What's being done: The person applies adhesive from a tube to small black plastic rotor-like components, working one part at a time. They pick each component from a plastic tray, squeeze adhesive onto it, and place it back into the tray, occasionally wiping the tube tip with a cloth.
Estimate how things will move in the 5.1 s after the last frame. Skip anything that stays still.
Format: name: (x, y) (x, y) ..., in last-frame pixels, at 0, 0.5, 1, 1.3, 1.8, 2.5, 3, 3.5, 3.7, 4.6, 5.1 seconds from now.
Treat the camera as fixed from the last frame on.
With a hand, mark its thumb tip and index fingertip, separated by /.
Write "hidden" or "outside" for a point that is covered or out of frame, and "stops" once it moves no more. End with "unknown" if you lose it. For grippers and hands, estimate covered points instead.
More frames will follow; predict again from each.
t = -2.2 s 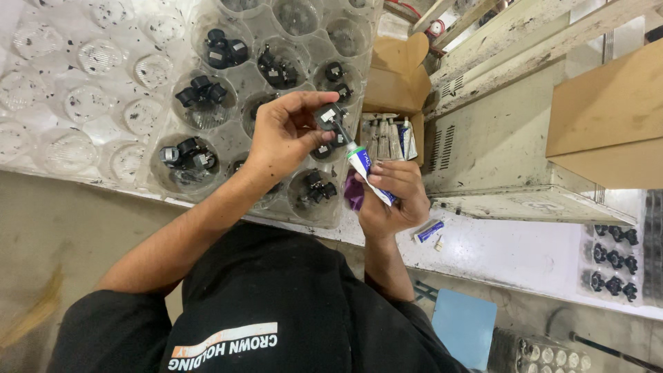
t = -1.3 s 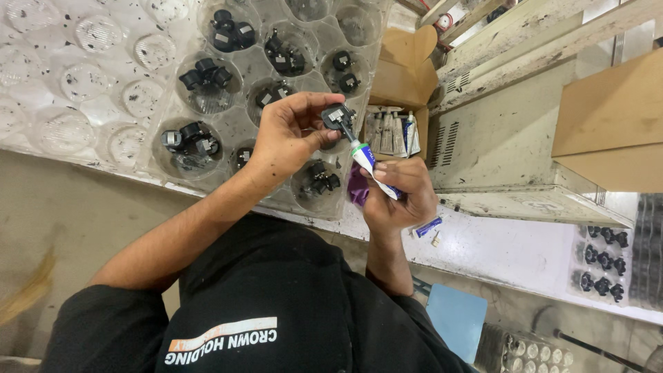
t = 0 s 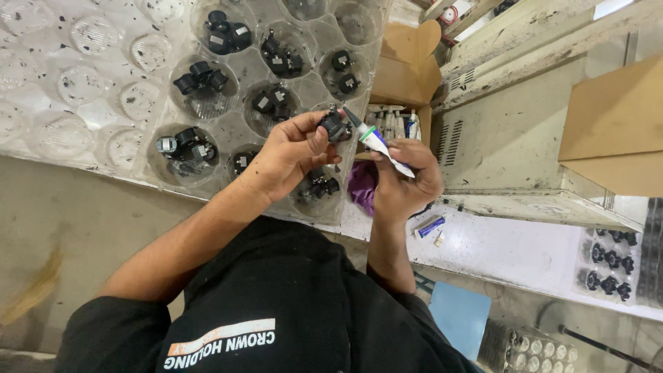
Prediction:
white and blue adhesive tube: (379, 146) (378, 158) (376, 159) (402, 147) (407, 151) (395, 138) (376, 103) (367, 117) (366, 119) (380, 107) (379, 117)
black plastic rotor component: (334, 126) (337, 136) (335, 135) (327, 107) (326, 120) stops
black plastic rotor component: (326, 143) (326, 143) (326, 143) (326, 143) (326, 143) (316, 105) (317, 59) (322, 77) (323, 81) (324, 88) (326, 98)
left hand: (324, 132)/(338, 118) (324, 139)/(342, 135) (323, 135)/(344, 132) (328, 122)/(328, 96) (313, 119)/(321, 109) (325, 117)/(329, 98) (320, 81)/(323, 40) (325, 98)/(331, 57) (326, 102)/(332, 60) (320, 96)/(328, 73) (318, 102)/(335, 93)
right hand: (375, 148)/(396, 153) (375, 154)/(391, 163) (372, 158)/(391, 163) (404, 148)/(416, 144) (416, 157)/(420, 149) (397, 142)/(411, 143) (373, 109)/(388, 110) (369, 117)/(381, 123) (370, 118)/(379, 125) (382, 105)/(397, 100) (374, 123)/(393, 123)

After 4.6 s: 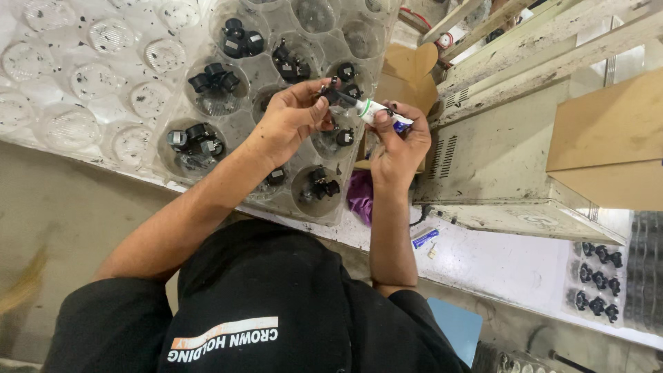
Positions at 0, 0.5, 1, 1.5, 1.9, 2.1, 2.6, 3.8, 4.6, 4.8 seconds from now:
white and blue adhesive tube: (380, 115) (379, 125) (371, 138) (372, 142) (413, 147) (407, 150) (373, 152) (358, 163) (372, 172) (377, 176)
black plastic rotor component: (328, 94) (330, 104) (335, 119) (336, 121) (326, 144) (319, 146) hidden hidden (321, 146) (321, 146)
purple cloth: (359, 195) (359, 195) (359, 195) (359, 195) (359, 195) (359, 195) (359, 195) (366, 201) (362, 199) (377, 207)
left hand: (325, 102)/(333, 82) (323, 107)/(339, 100) (327, 118)/(336, 129) (326, 120)/(347, 119) (324, 155)/(326, 133) (322, 159)/(311, 140) (363, 164)/(360, 158) (351, 164)/(346, 165) (364, 172)/(359, 172) (368, 176)/(365, 178)
right hand: (382, 113)/(396, 110) (373, 130)/(392, 130) (369, 141)/(384, 148) (369, 144)/(385, 151) (419, 149)/(427, 146) (415, 158)/(421, 149) (384, 165)/(382, 149) (379, 202)/(386, 198) (383, 210)/(383, 202) (398, 201)/(405, 190)

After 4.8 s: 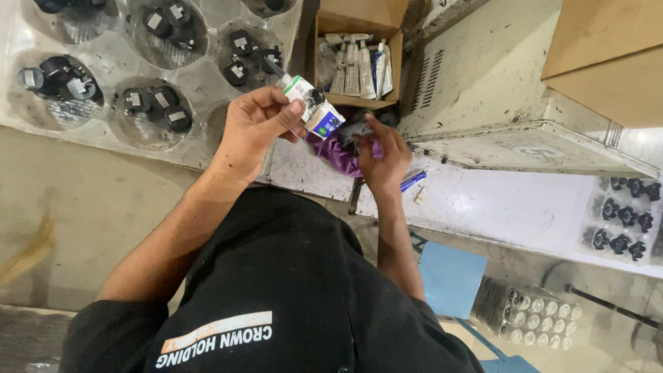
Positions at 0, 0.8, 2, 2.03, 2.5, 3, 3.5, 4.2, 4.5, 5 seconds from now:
white and blue adhesive tube: (312, 106) (322, 124) (338, 100) (343, 99) (325, 101) (325, 107) (331, 143) (323, 116) (316, 104) (318, 109)
black plastic rotor component: hidden hidden hidden hidden (242, 132) (209, 116) (267, 108) (257, 83) (263, 79) (263, 84)
purple cloth: (342, 148) (313, 137) stops
left hand: (297, 107)/(298, 110) (311, 117)/(315, 99) (287, 113)/(277, 70) (274, 110)/(262, 65) (253, 143)/(231, 124) (229, 132)/(210, 101) (285, 128)/(273, 84) (275, 102)/(262, 60) (277, 99)/(267, 57) (279, 103)/(269, 60)
right hand: (364, 138)/(369, 123) (336, 150)/(325, 135) (357, 109)/(343, 106) (360, 107)/(348, 106) (349, 103)/(327, 103) (337, 115)/(329, 103) (317, 170)/(347, 134) (315, 132)/(333, 105) (310, 121)/(325, 94) (311, 121)/(329, 99)

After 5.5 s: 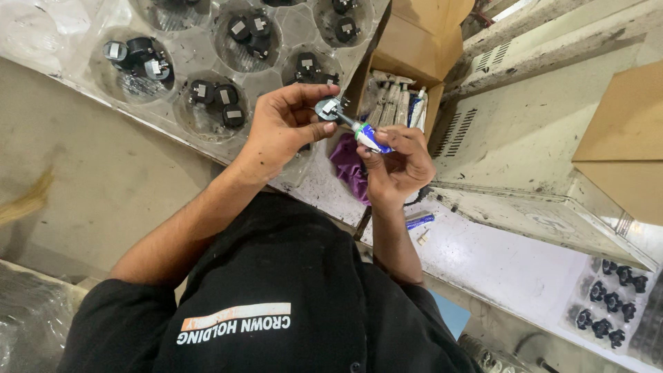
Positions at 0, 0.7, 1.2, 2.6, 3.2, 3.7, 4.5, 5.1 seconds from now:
white and blue adhesive tube: (371, 139) (382, 138) (374, 140) (411, 155) (367, 113) (298, 48) (268, 52) (258, 53)
black plastic rotor component: (328, 108) (340, 114) (340, 124) (287, 165) stops
black plastic rotor component: hidden hidden hidden (287, 141) (285, 24) outside outside (245, 12)
left hand: (333, 128)/(335, 90) (331, 125)/(341, 100) (328, 126)/(345, 126) (272, 150)/(297, 140) (295, 56)/(300, 19) (260, 18)/outside (236, 23)/outside (237, 21)/outside
right hand: (364, 144)/(383, 138) (374, 146)/(395, 141) (367, 147)/(385, 143) (414, 170)/(425, 152) (357, 125)/(381, 121) (289, 57)/(310, 54) (260, 63)/(280, 66) (250, 63)/(272, 69)

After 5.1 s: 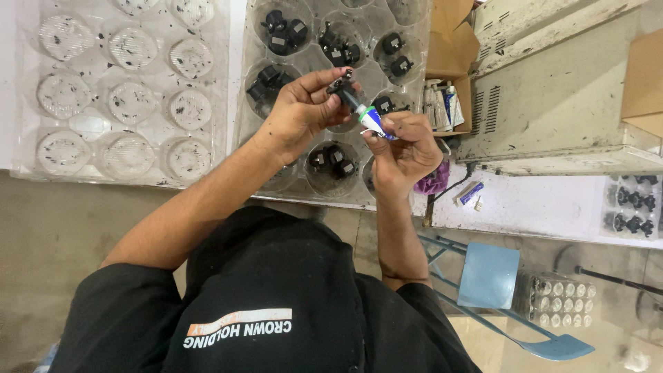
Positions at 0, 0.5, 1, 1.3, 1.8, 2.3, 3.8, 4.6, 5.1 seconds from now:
white and blue adhesive tube: (374, 121) (378, 122) (378, 125) (426, 131) (495, 185) (466, 176) (385, 119) (367, 113) (368, 119)
black plastic rotor component: (342, 89) (348, 103) (346, 104) (362, 116) (373, 174) hidden (366, 172) stops
black plastic rotor component: (398, 171) (398, 171) (398, 171) (398, 171) (398, 171) hidden (344, 75) (327, 73) (330, 76)
left hand: (339, 99)/(347, 72) (338, 108)/(354, 101) (335, 103)/(355, 102) (360, 128)/(365, 108) (363, 185)/(366, 166) (389, 172)/(391, 168) (346, 99)/(348, 61) (332, 98)/(339, 56) (334, 99)/(341, 59)
right hand: (367, 130)/(392, 130) (373, 129)/(396, 132) (371, 135)/(396, 138) (428, 142)/(447, 139) (505, 198)/(516, 193) (482, 193)/(476, 181) (380, 130)/(401, 126) (364, 122)/(383, 118) (364, 128)/(388, 130)

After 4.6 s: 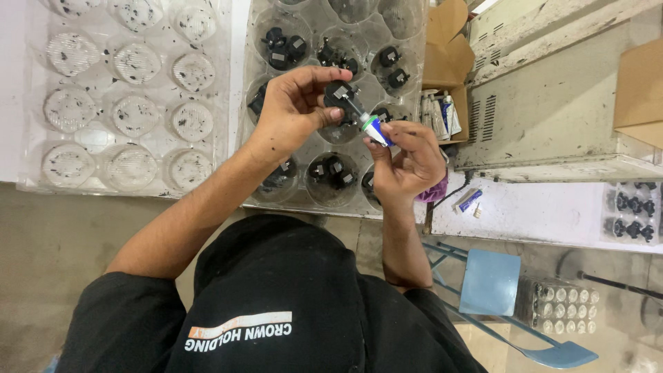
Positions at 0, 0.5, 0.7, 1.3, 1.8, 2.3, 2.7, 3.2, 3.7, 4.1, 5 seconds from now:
white and blue adhesive tube: (375, 130) (376, 135) (376, 136) (389, 139) (382, 136) (383, 140) (465, 174) (464, 208) (413, 152) (395, 132) (440, 157)
black plastic rotor component: (339, 94) (341, 97) (341, 98) (348, 108) (353, 115) (350, 119) (390, 147) (393, 178) hidden hidden (398, 176)
left hand: (342, 116)/(348, 77) (343, 116)/(350, 79) (342, 117)/(349, 80) (340, 115)/(354, 93) (344, 121)/(362, 108) (341, 119)/(362, 110) (376, 155)/(391, 137) (387, 166)/(394, 172) (404, 152)/(410, 140) (373, 128)/(373, 123) (337, 170)/(337, 148)
right hand: (371, 137)/(390, 135) (372, 144)/(395, 146) (372, 145)/(394, 148) (382, 147)/(405, 150) (380, 142)/(398, 147) (384, 146)/(404, 149) (466, 187)/(485, 185) (474, 219)/(481, 212) (427, 163)/(419, 146) (405, 148)/(424, 128) (438, 156)/(449, 147)

